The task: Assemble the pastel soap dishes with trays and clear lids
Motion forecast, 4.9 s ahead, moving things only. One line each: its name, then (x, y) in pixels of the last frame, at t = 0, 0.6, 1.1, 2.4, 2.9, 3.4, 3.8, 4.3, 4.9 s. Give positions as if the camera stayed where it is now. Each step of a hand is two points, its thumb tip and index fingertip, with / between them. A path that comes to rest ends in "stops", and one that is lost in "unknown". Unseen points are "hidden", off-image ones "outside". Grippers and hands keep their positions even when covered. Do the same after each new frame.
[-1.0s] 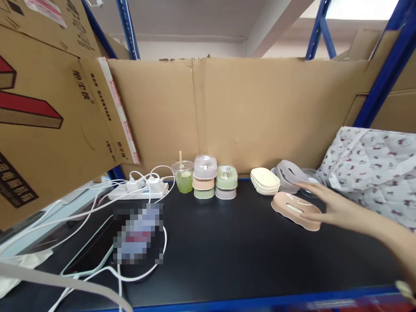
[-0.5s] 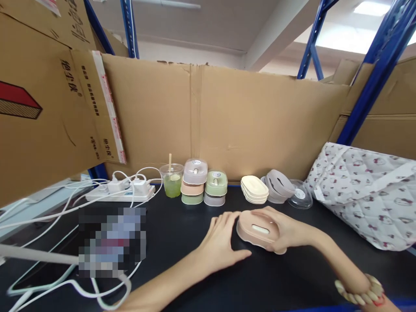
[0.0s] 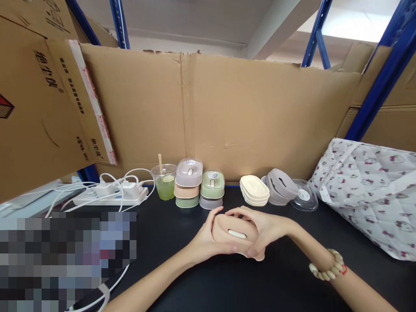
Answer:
pink soap dish: (236, 235) (229, 231) (227, 230) (223, 230) (219, 227) (218, 227) (218, 217) (236, 193) (287, 181)
cream soap tray: (237, 234) hidden hidden hidden hidden hidden hidden (215, 225) (218, 227)
left hand: (235, 249)/(223, 208) (230, 226)/(225, 211) (228, 223)/(225, 211) (224, 225)/(222, 212) (227, 224)/(218, 213) (227, 227)/(217, 212) (218, 214)/(213, 207) (205, 210)/(215, 210) (210, 213)/(219, 215)
right hand: (251, 259)/(225, 217) (231, 254)/(223, 212) (228, 248)/(224, 211) (224, 243)/(220, 202) (214, 240)/(215, 214) (216, 243)/(216, 209) (221, 231)/(216, 202) (235, 203)/(235, 185) (283, 183)/(290, 183)

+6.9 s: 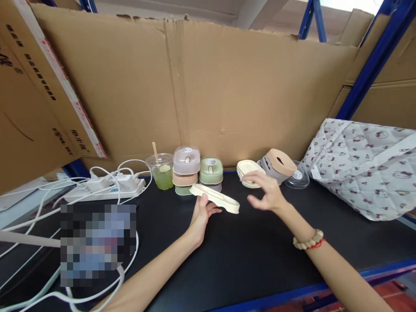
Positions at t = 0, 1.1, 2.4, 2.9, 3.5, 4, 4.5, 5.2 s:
cream soap tray: (215, 198) (249, 168) stops
lavender soap dish: (187, 163) (187, 163) (214, 204) (218, 210) (219, 207) (220, 201) (251, 162) (282, 152)
clear plastic lid: (187, 155) (187, 155) (217, 197) (259, 184) (299, 172) stops
cream soap tray: hidden hidden (209, 200) (218, 204) (219, 202) (207, 207) (216, 212) (218, 213)
left hand: (205, 190)/(212, 192) (219, 195)/(222, 197) (199, 186)/(216, 185) (208, 188)/(223, 194) (211, 193)/(223, 194) (212, 201)/(224, 193) (218, 199)/(233, 205) (219, 201)/(234, 207)
right hand: (248, 192)/(243, 180) (246, 176)/(246, 166) (210, 214)/(209, 181) unknown

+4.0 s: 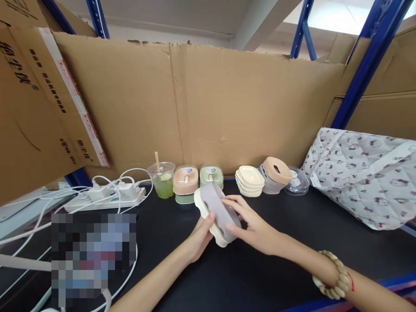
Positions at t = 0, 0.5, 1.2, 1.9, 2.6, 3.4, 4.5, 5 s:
lavender soap dish: (221, 211) (251, 170) (280, 161) (277, 169) stops
cream soap tray: (208, 217) (217, 222) (219, 223) (214, 213) (248, 173) stops
green soap dish: (211, 179) (211, 179) (211, 179) (211, 179) (211, 179) (216, 197) (223, 220) (225, 217)
clear plastic lid: (211, 172) (211, 172) (211, 172) (211, 172) (211, 172) (219, 189) (296, 179) (297, 181)
left hand: (212, 210)/(225, 203) (218, 209)/(233, 215) (219, 210)/(235, 217) (209, 204)/(225, 203) (220, 214)/(229, 207) (199, 196)/(217, 197) (210, 203)/(220, 208) (217, 210)/(228, 207)
right hand: (225, 225)/(216, 200) (245, 176)/(250, 172) (273, 162)/(279, 159) (233, 232)/(223, 215) (245, 185)/(244, 179) (212, 210)/(212, 179) (284, 184)/(289, 172) (250, 203)/(244, 180)

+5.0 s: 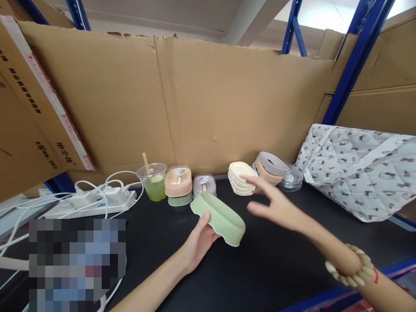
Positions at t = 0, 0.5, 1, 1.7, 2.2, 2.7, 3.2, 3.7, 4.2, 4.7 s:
green soap dish: (219, 218) (237, 179) (272, 159) (274, 162) stops
cream soap tray: (213, 218) (213, 220) (215, 221) (203, 215) (244, 171) (240, 170) (238, 170) (243, 170) stops
lavender soap dish: (205, 187) (205, 187) (205, 187) (205, 187) (205, 187) (205, 187) (205, 187) (205, 187) (212, 206) (218, 204)
clear plastic lid: (204, 181) (204, 181) (204, 181) (204, 181) (204, 181) (204, 181) (204, 181) (204, 181) (216, 194) (309, 154)
left hand: (210, 212)/(222, 208) (204, 207)/(218, 201) (204, 208)/(216, 204) (194, 201)/(215, 204) (213, 212)/(231, 219) (210, 216)/(230, 223) (217, 211)/(231, 223) (220, 215)/(228, 225) (216, 222)/(201, 201) (214, 223)/(207, 207)
right hand: (244, 203)/(237, 179) (236, 185)/(232, 172) (262, 164)/(270, 158) (213, 230)/(199, 215) (241, 175)/(237, 168) (235, 180)/(232, 173) (238, 180)/(233, 174) (204, 210)/(199, 194) (209, 199)/(212, 186) (289, 158)/(306, 153)

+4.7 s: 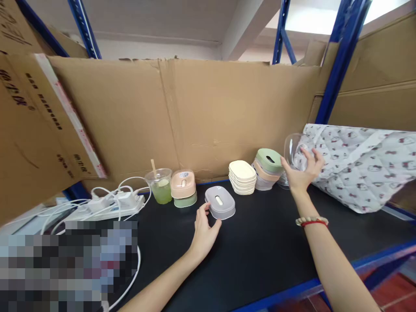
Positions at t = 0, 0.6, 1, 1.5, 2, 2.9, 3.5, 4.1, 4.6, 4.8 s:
lavender soap dish: (220, 203) (220, 203) (220, 203) (220, 203) (220, 203) (215, 202) (207, 200) (206, 191) (266, 152) (273, 156)
clear plastic lid: (298, 153) (294, 170) (288, 173) stops
cream soap tray: (219, 200) (219, 200) (219, 200) (219, 200) (219, 200) hidden hidden (202, 205) (218, 215) (220, 216)
left hand: (218, 220)/(210, 206) (218, 218)/(210, 206) (217, 218)/(211, 207) (216, 219)/(211, 207) (216, 220)/(213, 208) (219, 206)/(195, 198) (207, 199)/(215, 198) (203, 200)/(205, 190) (218, 213)/(218, 201) (220, 214)/(222, 202)
right hand: (282, 157)/(297, 151) (282, 173)/(293, 165) (274, 181)/(286, 166) (272, 178)/(286, 167) (287, 163)/(288, 151) (216, 206)/(215, 199) (219, 202)/(213, 206) (225, 195)/(217, 199) (260, 165)/(262, 161) (272, 160)/(272, 158)

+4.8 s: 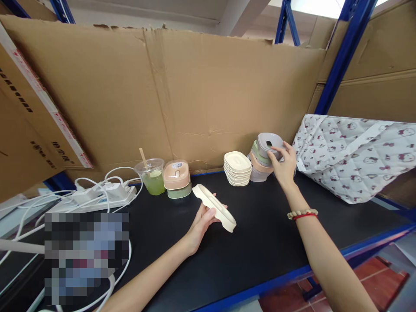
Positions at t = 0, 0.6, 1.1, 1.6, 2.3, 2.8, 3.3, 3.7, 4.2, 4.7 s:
cream soap tray: (214, 207) (214, 206) (214, 206) (214, 205) (204, 175) (235, 160) stops
left hand: (214, 206)/(216, 193) (212, 203)/(216, 194) (212, 203)/(217, 196) (212, 201)/(217, 195) (192, 187)/(201, 182) (208, 201)/(210, 201) (181, 191)/(178, 172) (183, 193)/(178, 173) (183, 188)/(174, 172) (186, 188)/(171, 178)
right hand: (270, 151)/(269, 149) (262, 158)/(269, 150) (265, 152)/(270, 148) (263, 155)/(280, 142) (221, 187)/(211, 182) (236, 170)/(230, 164) (236, 170)/(234, 167) (239, 169)/(234, 166) (238, 167)/(237, 160) (229, 174)/(225, 171)

